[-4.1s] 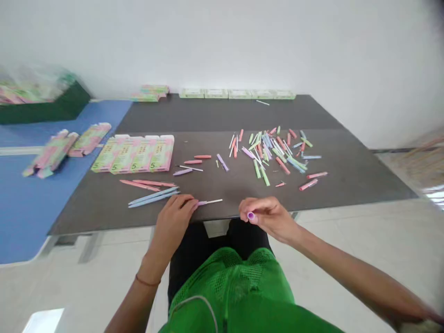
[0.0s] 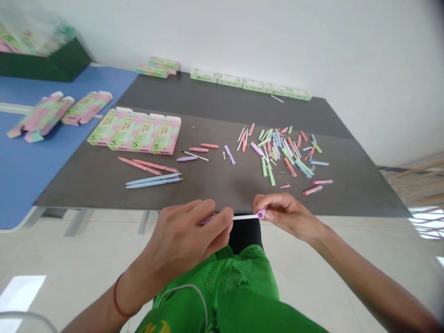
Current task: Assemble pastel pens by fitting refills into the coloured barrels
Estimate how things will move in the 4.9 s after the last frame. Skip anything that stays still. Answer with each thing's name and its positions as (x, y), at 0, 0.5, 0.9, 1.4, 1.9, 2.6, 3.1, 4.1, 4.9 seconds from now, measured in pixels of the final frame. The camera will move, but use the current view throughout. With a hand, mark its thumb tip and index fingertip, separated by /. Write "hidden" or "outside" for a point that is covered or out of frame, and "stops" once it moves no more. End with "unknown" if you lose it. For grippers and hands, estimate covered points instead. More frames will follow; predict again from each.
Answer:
purple pen front section with white refill: (225, 218) (225, 219) (229, 216) (234, 213) (228, 216) (236, 243) (233, 238) (219, 219) (217, 215)
purple pen barrel: (262, 213) (258, 213) (256, 210) (254, 212) (257, 214) (251, 226) (247, 225) (249, 218) (245, 223)
left hand: (226, 220)/(226, 220) (223, 222)/(227, 220) (219, 218)/(227, 219) (226, 217)/(231, 211) (237, 222)/(232, 219) (249, 239)/(250, 237) (244, 236)/(245, 235) (235, 228)/(238, 215) (236, 225)/(239, 214)
right hand: (263, 216)/(257, 216) (257, 216)/(250, 216) (251, 215)/(244, 212) (248, 215)/(240, 213) (252, 220)/(243, 214) (256, 231)/(244, 225) (249, 230)/(240, 228) (235, 218)/(232, 221) (229, 221)/(220, 212)

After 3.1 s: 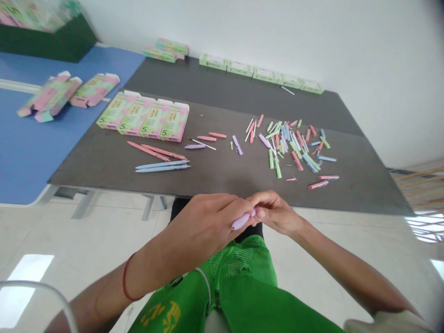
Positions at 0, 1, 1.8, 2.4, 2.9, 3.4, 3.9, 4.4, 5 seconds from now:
purple pen front section with white refill: (242, 221) (228, 204) (225, 201) (232, 203) (230, 203) (232, 220) (244, 256) (239, 248) (245, 238)
purple pen barrel: (255, 212) (256, 204) (252, 210) (257, 204) (261, 202) (262, 213) (265, 224) (258, 222) (254, 217)
left hand: (254, 219)/(254, 220) (242, 213)/(246, 202) (243, 211)/(246, 201) (231, 205)/(229, 200) (231, 209)/(232, 203) (249, 221)/(251, 220) (251, 241)/(260, 244) (245, 236)/(247, 246) (247, 227)/(243, 235)
right hand: (257, 215)/(247, 214) (244, 204)/(239, 208) (237, 207)/(227, 199) (241, 208)/(237, 205) (247, 209)/(248, 205) (253, 225)/(252, 215) (267, 239)/(264, 220) (258, 237)/(256, 221) (257, 240)/(255, 222)

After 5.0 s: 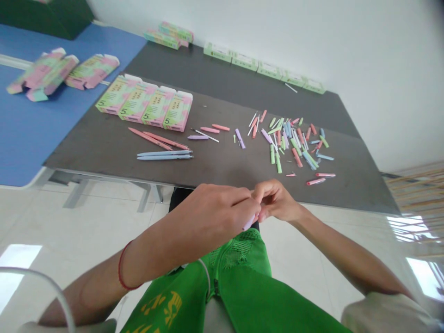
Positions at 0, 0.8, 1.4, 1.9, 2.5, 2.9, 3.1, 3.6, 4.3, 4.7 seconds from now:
purple pen front section with white refill: (248, 225) (230, 199) (227, 192) (227, 193) (233, 199) (238, 204) (238, 203) (238, 200) (239, 195) (238, 191)
purple pen barrel: (257, 207) (252, 200) (255, 204) (247, 195) (258, 198) (263, 203) (262, 200) (265, 198) (264, 187) (266, 182)
left hand: (252, 214)/(246, 222) (245, 209)/(253, 198) (244, 202)/(248, 193) (229, 197)/(226, 190) (231, 204)/(235, 198) (235, 210)/(229, 207) (233, 206)/(230, 207) (235, 206)/(236, 202) (236, 201)/(237, 199) (235, 198)/(238, 195)
right hand: (260, 227)/(258, 211) (243, 206)/(239, 204) (239, 198)/(226, 188) (239, 202)/(234, 197) (244, 206)/(238, 199) (250, 210)/(240, 204) (247, 211)/(243, 203) (258, 209)/(255, 200) (261, 188)/(268, 159) (268, 180)/(263, 163)

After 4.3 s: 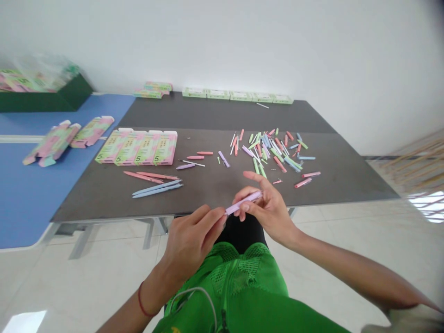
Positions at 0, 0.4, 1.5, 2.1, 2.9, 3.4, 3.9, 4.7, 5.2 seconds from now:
purple pen front section with white refill: (225, 214) (223, 211) (229, 210) (222, 213) (225, 209) (230, 201) (229, 205) (215, 210) (225, 206)
purple pen barrel: (243, 203) (243, 198) (257, 192) (253, 194) (244, 196) (245, 193) (248, 191) (247, 192) (242, 196)
left hand: (222, 220)/(224, 218) (222, 217)/(224, 214) (227, 219)/(227, 218) (223, 215)/(228, 216) (214, 213)/(225, 221) (225, 208)/(227, 212) (222, 209)/(229, 216) (209, 216)/(215, 219) (213, 216)/(219, 217)
right hand: (239, 204)/(243, 176) (244, 196)/(238, 181) (251, 182)/(250, 178) (249, 184)/(246, 179) (248, 185)/(245, 182) (249, 181)/(246, 178) (253, 181)/(246, 178) (243, 188)/(239, 182) (242, 188)/(238, 184)

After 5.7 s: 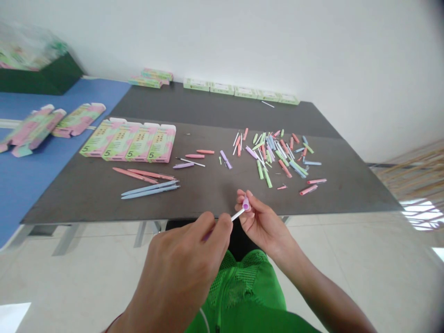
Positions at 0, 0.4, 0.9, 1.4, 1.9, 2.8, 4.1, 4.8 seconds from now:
purple pen front section with white refill: (230, 220) (231, 221) (224, 217) (226, 211) (233, 204) (210, 183) (211, 178) (211, 178)
purple pen barrel: (246, 204) (245, 205) (242, 204) (243, 200) (253, 187) (246, 177) hidden (245, 204)
left hand: (217, 232)/(224, 229) (216, 233)/(223, 232) (210, 221)/(219, 228) (218, 214)/(222, 221) (230, 211)/(230, 211) (213, 186)/(217, 176) (215, 192)/(219, 190) (227, 208)/(232, 207)
right hand: (244, 193)/(241, 191) (242, 193)/(241, 193) (247, 191)/(243, 191) (249, 190)/(244, 188) (264, 173)/(256, 172) (255, 165)/(251, 166) (227, 185)/(228, 186) (237, 180)/(237, 181)

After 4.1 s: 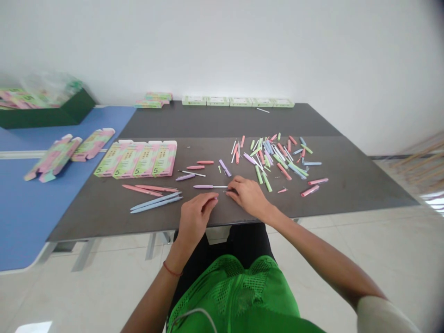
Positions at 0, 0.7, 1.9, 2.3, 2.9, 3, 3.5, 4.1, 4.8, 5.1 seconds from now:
purple pen barrel: hidden (244, 210) (242, 203) (239, 203) (233, 203) (232, 207) (233, 213) (233, 212) (238, 207) (244, 206)
small lilac pen plunger: hidden (228, 205) (228, 209) (233, 213) hidden hidden hidden hidden hidden hidden
left hand: (216, 200)/(219, 198) (226, 216)/(229, 215) (219, 217)/(225, 214) (227, 225)/(234, 221) (225, 214)/(235, 202) (228, 216)/(237, 203) (229, 219)/(233, 212) (229, 218)/(234, 212) (204, 191)/(209, 179) (203, 185)/(204, 187)
right hand: (228, 192)/(229, 193) (234, 188)/(234, 189) (243, 190)/(241, 183) (240, 192)/(239, 184) (230, 196)/(233, 196) (230, 198)/(232, 198) (229, 199)/(225, 199) (233, 198)/(229, 203) (238, 194)/(235, 198) (242, 192)/(240, 196)

